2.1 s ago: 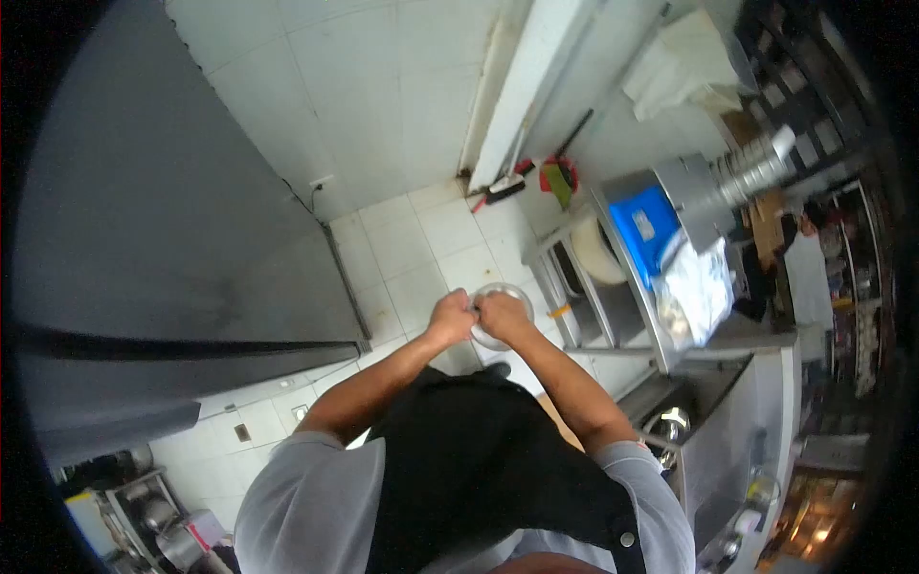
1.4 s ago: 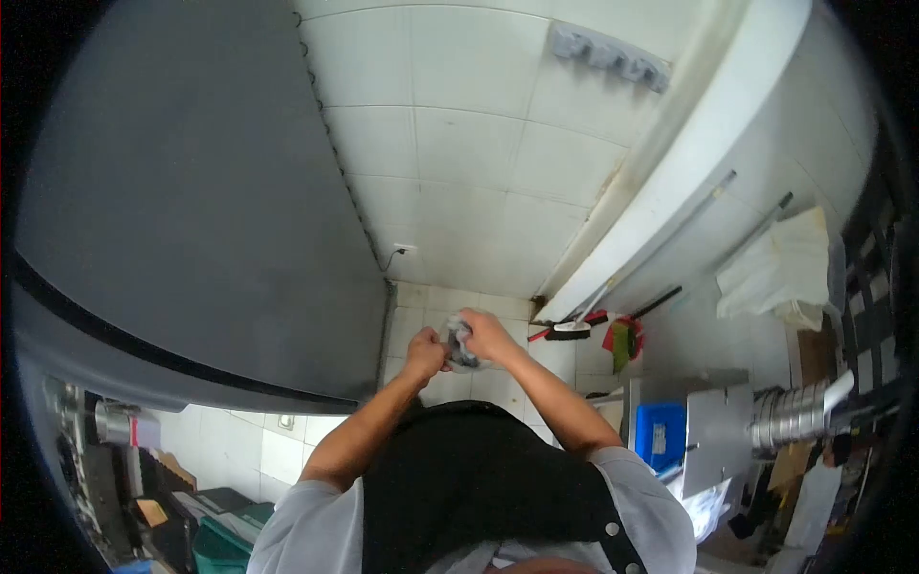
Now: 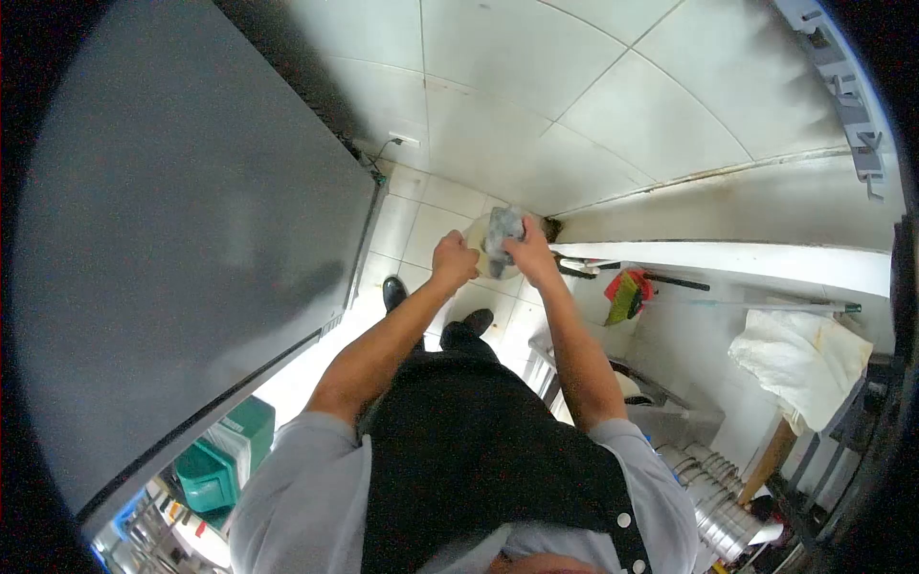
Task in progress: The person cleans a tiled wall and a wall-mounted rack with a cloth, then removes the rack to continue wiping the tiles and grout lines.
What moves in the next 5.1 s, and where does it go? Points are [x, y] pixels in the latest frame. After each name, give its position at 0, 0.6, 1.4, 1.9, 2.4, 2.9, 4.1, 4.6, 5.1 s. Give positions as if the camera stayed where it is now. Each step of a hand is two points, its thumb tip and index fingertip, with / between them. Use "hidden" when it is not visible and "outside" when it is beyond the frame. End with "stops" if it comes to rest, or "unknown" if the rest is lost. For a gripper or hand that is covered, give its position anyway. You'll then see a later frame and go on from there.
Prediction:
translucent plastic water scoop: [485, 245] [515, 238] [492, 241] [426, 254] [425, 257] [402, 248] [387, 204] [386, 202] [377, 200]
gray cleaning cloth: [501, 234] [552, 225] [606, 210] [744, 160] [737, 161] [757, 161] [660, 5] [713, 26] hidden
left hand: [472, 254]/[465, 251] [491, 247]/[485, 239] [468, 245]/[464, 239] [403, 266]/[399, 260] [400, 266]/[396, 260] [379, 269]/[377, 257] [364, 229]/[361, 213] [365, 221]/[364, 212] [357, 217]/[354, 212]
right hand: [504, 237]/[511, 224] [549, 227]/[557, 207] [603, 205]/[613, 200] [718, 141]/[752, 159] [718, 154]/[745, 153] [750, 164]/[764, 166] [688, 50]/[700, 28] [710, 59]/[719, 32] outside

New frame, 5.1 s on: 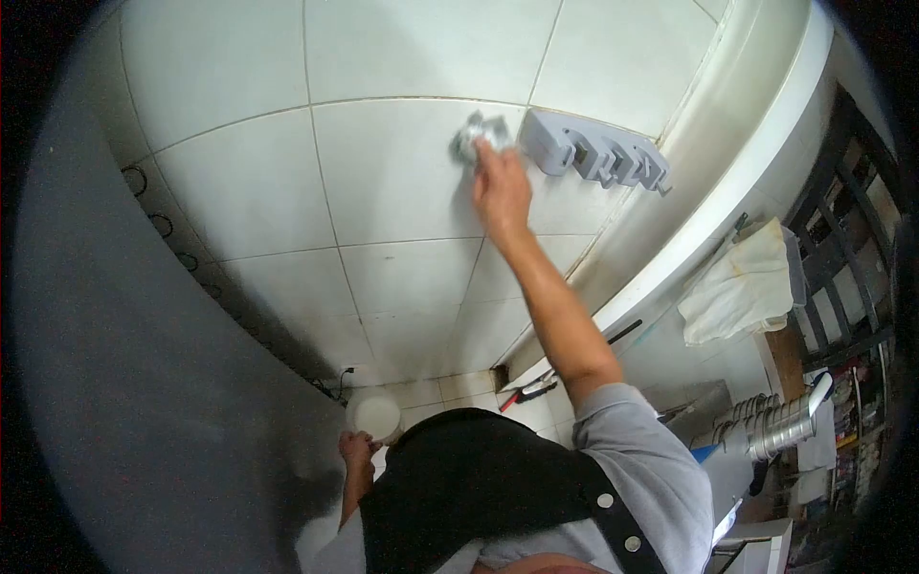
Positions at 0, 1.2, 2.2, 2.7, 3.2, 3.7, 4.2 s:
translucent plastic water scoop: [373, 416] [369, 422] [363, 429] [362, 428] [357, 430] [361, 434] [366, 422]
gray cleaning cloth: [481, 138] [417, 246] [382, 239] [364, 228] [398, 236] [502, 191] [438, 192]
left hand: [365, 434]/[360, 432] [362, 439]/[356, 438] [358, 450]/[352, 448] [358, 445]/[352, 444] [352, 450]/[346, 449] [355, 452]/[346, 450] [357, 443]/[351, 438]
right hand: [486, 179]/[478, 150] [425, 253]/[414, 246] [402, 249]/[382, 242] [384, 238]/[362, 230] [415, 255]/[400, 242] [497, 217]/[491, 201] [455, 217]/[437, 200]

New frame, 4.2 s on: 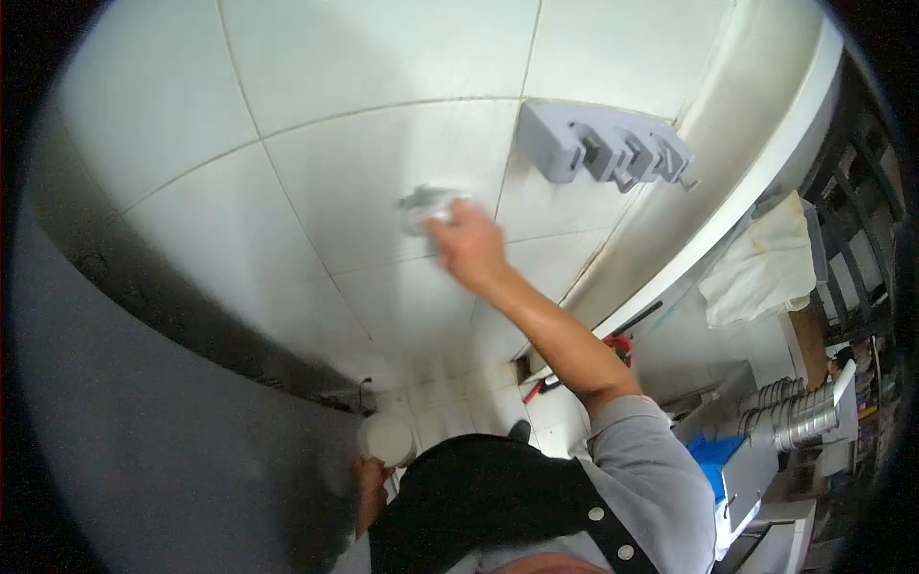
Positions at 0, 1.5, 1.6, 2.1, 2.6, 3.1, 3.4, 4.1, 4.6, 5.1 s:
translucent plastic water scoop: [386, 439] [401, 416] [400, 419] [404, 408] [407, 402] [412, 408] stops
gray cleaning cloth: [429, 210] outside outside [679, 25] [674, 69] [656, 77] [548, 72] outside outside outside
left hand: [379, 462]/[373, 456] [403, 428]/[398, 432] [402, 426]/[398, 430] [406, 448]/[397, 439] [401, 436]/[401, 428] [404, 428]/[397, 422] [405, 428]/[398, 421] [405, 435]/[401, 424] [420, 429]/[413, 429] [416, 443]/[402, 440]
right hand: [452, 235]/[429, 219] outside outside [684, 44]/[687, 13] [682, 92]/[688, 68] [672, 96]/[670, 69] [590, 96]/[567, 78] outside outside outside

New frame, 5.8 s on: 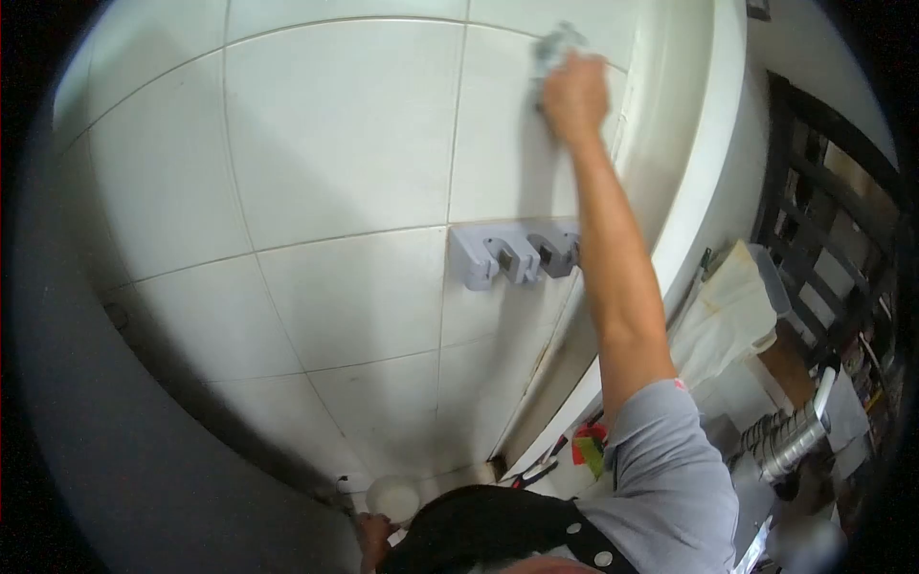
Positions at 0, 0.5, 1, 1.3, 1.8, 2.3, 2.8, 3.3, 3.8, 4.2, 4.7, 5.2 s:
translucent plastic water scoop: [392, 501] [389, 509] [381, 512] [375, 517] [366, 522] [366, 525] [372, 529] [372, 520] [377, 516] [379, 513] [389, 500] [395, 503]
gray cleaning cloth: [556, 52] outside [343, 15] [275, 127] [256, 85] [236, 112] [306, 222] [360, 244] [418, 155] [529, 48] [478, 81] [523, 144]
left hand: [393, 519]/[385, 519] [382, 525]/[376, 524] [374, 533]/[367, 530] [370, 534]/[363, 531] [363, 541]/[356, 535] [361, 541]/[354, 541] [364, 544]/[357, 542] [366, 539]/[359, 537] [366, 530]/[360, 527] [369, 527]/[359, 524] [382, 511]/[380, 515] [389, 523]/[379, 513]
right hand: [558, 63]/[566, 60] [440, 4]/[463, 3] [333, 69]/[333, 42] [286, 166]/[255, 148] [258, 125]/[231, 108] [247, 150]/[211, 133] [311, 263]/[279, 245] [349, 283]/[335, 257] [390, 189]/[393, 142] [506, 65]/[507, 39] [457, 111]/[449, 87] [535, 188]/[515, 158]

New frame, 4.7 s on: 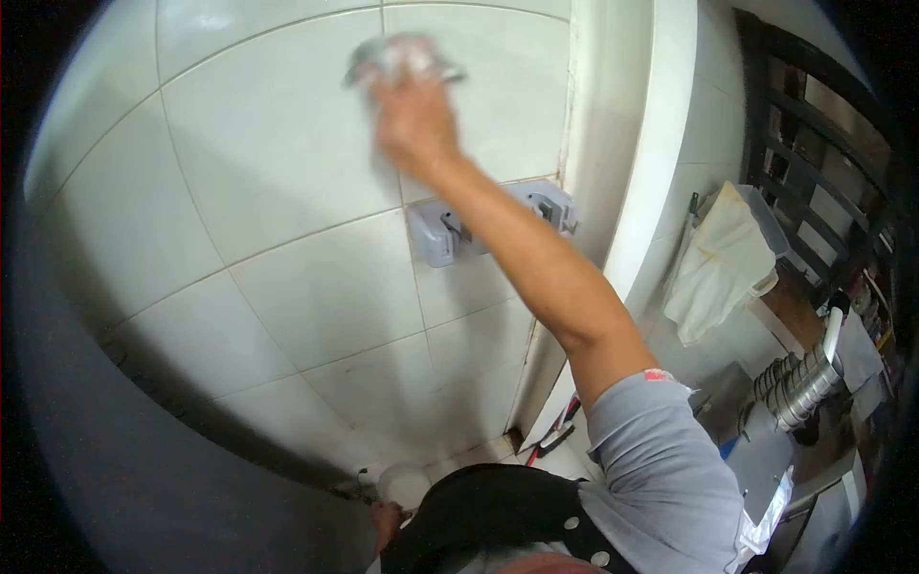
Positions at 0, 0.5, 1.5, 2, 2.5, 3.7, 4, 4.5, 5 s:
translucent plastic water scoop: [404, 486] [410, 489] [397, 490] [400, 497] [393, 509] [391, 520] [386, 517] [390, 519] [388, 511]
gray cleaning cloth: [401, 60] [464, 112] [404, 138] [338, 256] [209, 177] [272, 247] [362, 310] [507, 258] [527, 250]
left hand: [398, 499]/[398, 503] [406, 509]/[397, 500] [393, 509]/[388, 505] [399, 515]/[395, 514] [386, 524]/[381, 523] [386, 536]/[381, 533] [379, 532]/[375, 532] [383, 536]/[376, 533] [381, 528]/[374, 520]
right hand: [384, 94]/[374, 73] [484, 155]/[458, 129] [438, 143]/[420, 129] [351, 280]/[314, 262] [224, 212]/[189, 200] [282, 279]/[242, 265] [368, 330]/[341, 319] [481, 274]/[493, 254] [519, 267]/[525, 240]

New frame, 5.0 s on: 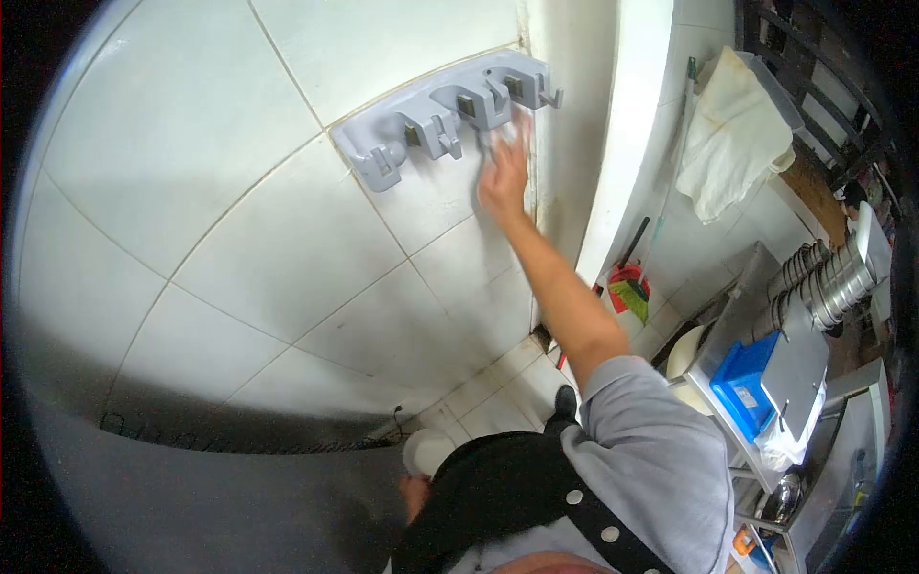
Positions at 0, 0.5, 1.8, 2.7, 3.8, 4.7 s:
translucent plastic water scoop: [427, 452] [433, 441] [448, 436] [442, 431] [516, 427] [501, 418]
gray cleaning cloth: [503, 138] [526, 148] [527, 220] [491, 148] [487, 206] [503, 216]
left hand: [423, 473]/[416, 465] [427, 465]/[421, 463] [441, 452]/[439, 453] [434, 451]/[428, 447] [519, 450]/[513, 451] [528, 416]/[525, 415]
right hand: [498, 161]/[497, 127] [519, 176]/[517, 139] [511, 225]/[529, 206] [472, 168]/[478, 148] [496, 225]/[480, 206] [501, 222]/[498, 206]

